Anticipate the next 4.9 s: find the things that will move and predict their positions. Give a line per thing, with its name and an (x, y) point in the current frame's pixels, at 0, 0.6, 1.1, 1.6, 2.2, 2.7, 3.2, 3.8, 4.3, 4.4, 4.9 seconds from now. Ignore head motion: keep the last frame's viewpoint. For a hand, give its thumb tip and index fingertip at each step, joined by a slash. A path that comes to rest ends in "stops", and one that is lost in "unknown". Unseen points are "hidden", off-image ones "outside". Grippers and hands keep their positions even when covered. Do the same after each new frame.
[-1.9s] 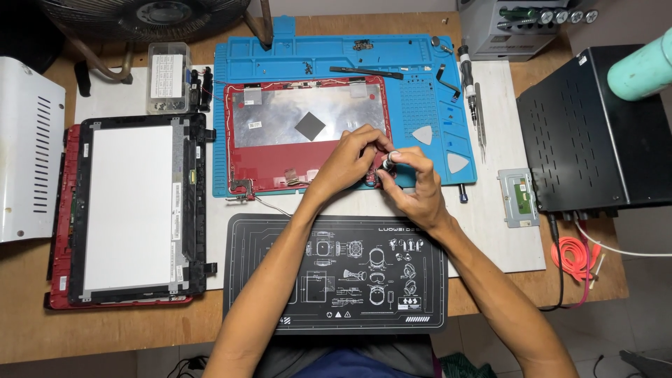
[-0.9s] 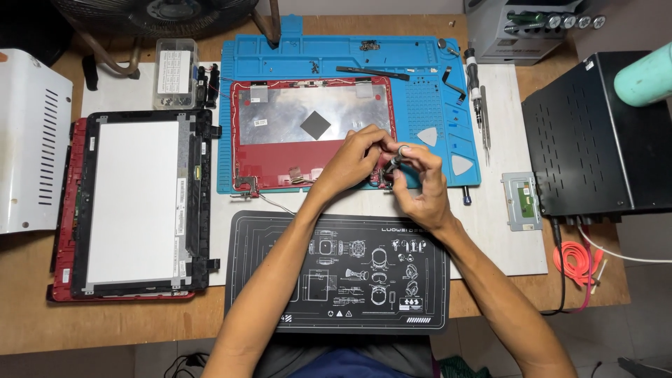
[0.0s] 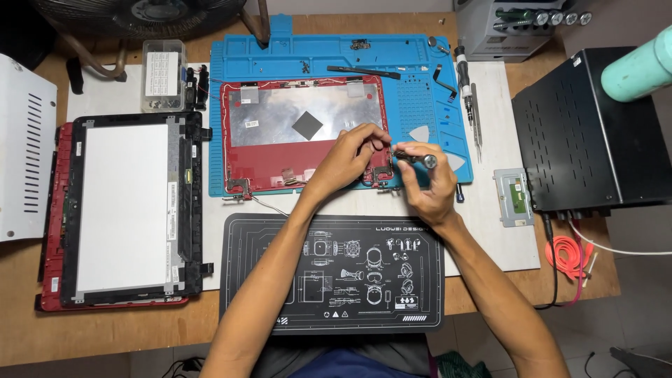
black screwdriver with silver cap: (414, 159) (454, 85) (439, 86) (425, 100) (446, 89) (452, 78) (445, 82) (416, 79) (388, 105) (386, 107) (391, 102)
right hand: (399, 158)/(405, 151) (446, 89)/(448, 80) (438, 89)/(434, 82) (426, 101)/(419, 96) (442, 90)/(443, 83) (442, 83)/(451, 72) (436, 85)/(444, 75) (413, 84)/(409, 75) (397, 99)/(393, 97) stops

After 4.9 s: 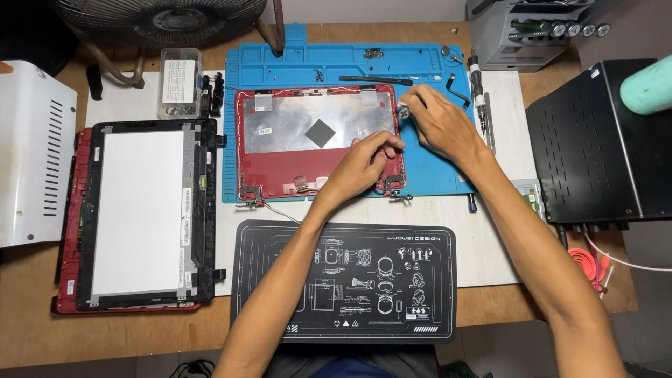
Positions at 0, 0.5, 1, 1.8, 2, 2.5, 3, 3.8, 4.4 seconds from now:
black screwdriver with silver cap: (405, 110) (474, 115) (414, 205) (486, 154) (498, 153) (446, 182) (436, 191) (510, 153) (518, 148)
metal laptop hinge: (397, 187) (397, 187) (397, 187) (475, 144) (486, 149) (426, 153) (411, 159) (503, 133) (517, 136)
left hand: (382, 156)/(404, 146) (383, 157)/(405, 147) (383, 156)/(404, 148) (383, 158)/(405, 151) (383, 158)/(405, 149) (385, 157)/(404, 148) (399, 154)/(403, 159) (406, 151)/(406, 154) (406, 154)/(409, 154)
right hand: (412, 108)/(408, 106) (464, 117)/(470, 108) (406, 204)/(405, 193) (476, 154)/(477, 149) (500, 154)/(497, 149) (432, 171)/(430, 164) (432, 178)/(421, 173) (514, 144)/(505, 138) (521, 152)/(520, 139)

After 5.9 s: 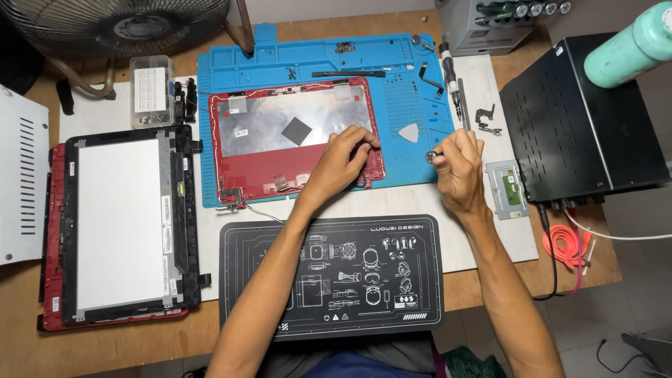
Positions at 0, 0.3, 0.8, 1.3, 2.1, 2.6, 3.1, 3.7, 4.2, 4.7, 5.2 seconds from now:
red laptop lid cover: (296, 140) (296, 140) (296, 140) (296, 140) (297, 142) (306, 157) (313, 164) (321, 133) (306, 111) (317, 107) (317, 107)
black screwdriver with silver cap: (436, 156) (441, 152) (456, 165) (404, 177) (398, 180) (406, 174) (414, 169) (458, 157) (440, 151) (423, 148) (426, 132)
left hand: (368, 147)/(379, 148) (368, 148)/(378, 147) (368, 148)/(378, 148) (345, 137)/(353, 135) (244, 209)/(230, 195) (237, 228)/(232, 207) (243, 222)/(247, 200) (261, 213)/(254, 196) (299, 183)/(281, 177) (321, 212)/(309, 188) (314, 165)/(324, 153)
right hand: (436, 163)/(435, 161) (440, 161)/(441, 159) (440, 141)/(453, 168) (389, 172)/(393, 166) (385, 171)/(387, 164) (393, 165)/(399, 161) (402, 159)/(407, 157) (451, 151)/(445, 137) (440, 155)/(426, 137) (423, 148)/(413, 133) (423, 134)/(423, 124)

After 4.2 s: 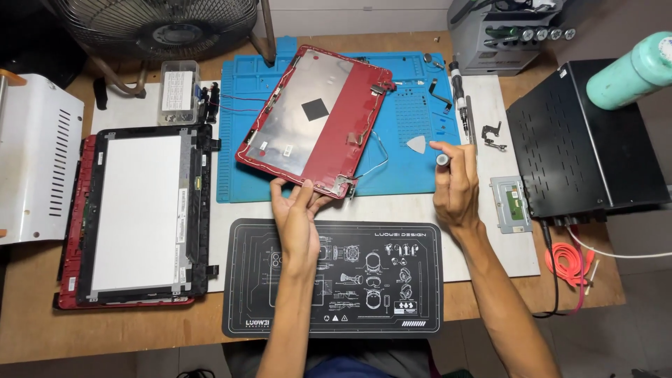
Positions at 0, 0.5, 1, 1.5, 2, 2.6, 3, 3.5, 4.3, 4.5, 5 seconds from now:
black screwdriver with silver cap: (443, 161) (427, 157) (430, 142) (390, 153) (378, 159) (379, 161) (379, 159) (379, 161) (377, 164) (373, 163) (379, 156)
left hand: (307, 186)/(291, 179) (326, 212)/(317, 189) (322, 167)/(333, 156) (345, 170)/(353, 168) stops
right hand: (443, 164)/(430, 147) (427, 157)/(418, 142) (427, 143)/(428, 134) (377, 162)/(400, 133) (369, 170)/(385, 150) (369, 169)/(388, 148) (368, 168)/(388, 148) (370, 167)/(388, 145) (365, 173)/(384, 155) (365, 174)/(376, 159) (373, 166)/(388, 142)

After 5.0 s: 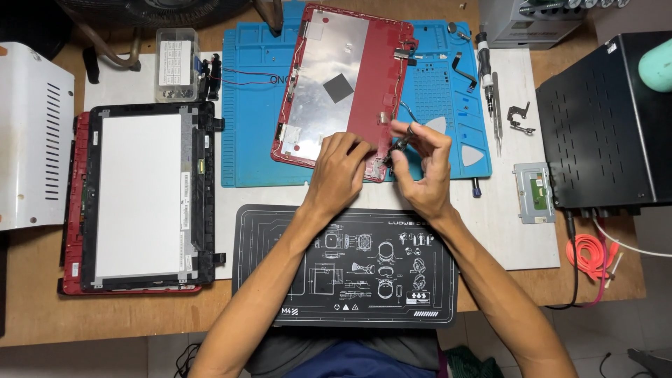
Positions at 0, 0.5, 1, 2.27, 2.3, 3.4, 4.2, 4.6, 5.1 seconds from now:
black screwdriver with silver cap: (401, 141) (399, 144) (398, 145) (395, 146) (395, 147) (466, 64) (436, 76) (494, 42) (410, 148)
right hand: (393, 151)/(412, 125) (391, 154)/(407, 128) (391, 156)/(403, 132) (391, 159)/(401, 135) (393, 158)/(402, 133) (462, 72)/(457, 63) (456, 84)/(433, 75) (481, 51)/(485, 33) (400, 162)/(429, 134)

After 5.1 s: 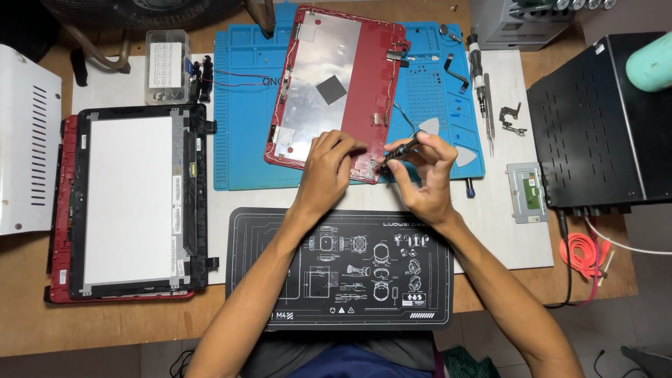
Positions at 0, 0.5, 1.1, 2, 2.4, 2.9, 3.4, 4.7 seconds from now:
black screwdriver with silver cap: (403, 149) (388, 161) (384, 161) (381, 166) (379, 166) (380, 166) (380, 166) (397, 155)
right hand: (393, 163)/(421, 134) (377, 176)/(394, 151) (378, 176)/(394, 155) (378, 174)/(386, 154) (368, 179)/(386, 159) (373, 177)/(382, 160) (374, 177)/(382, 160) (389, 167)/(413, 132)

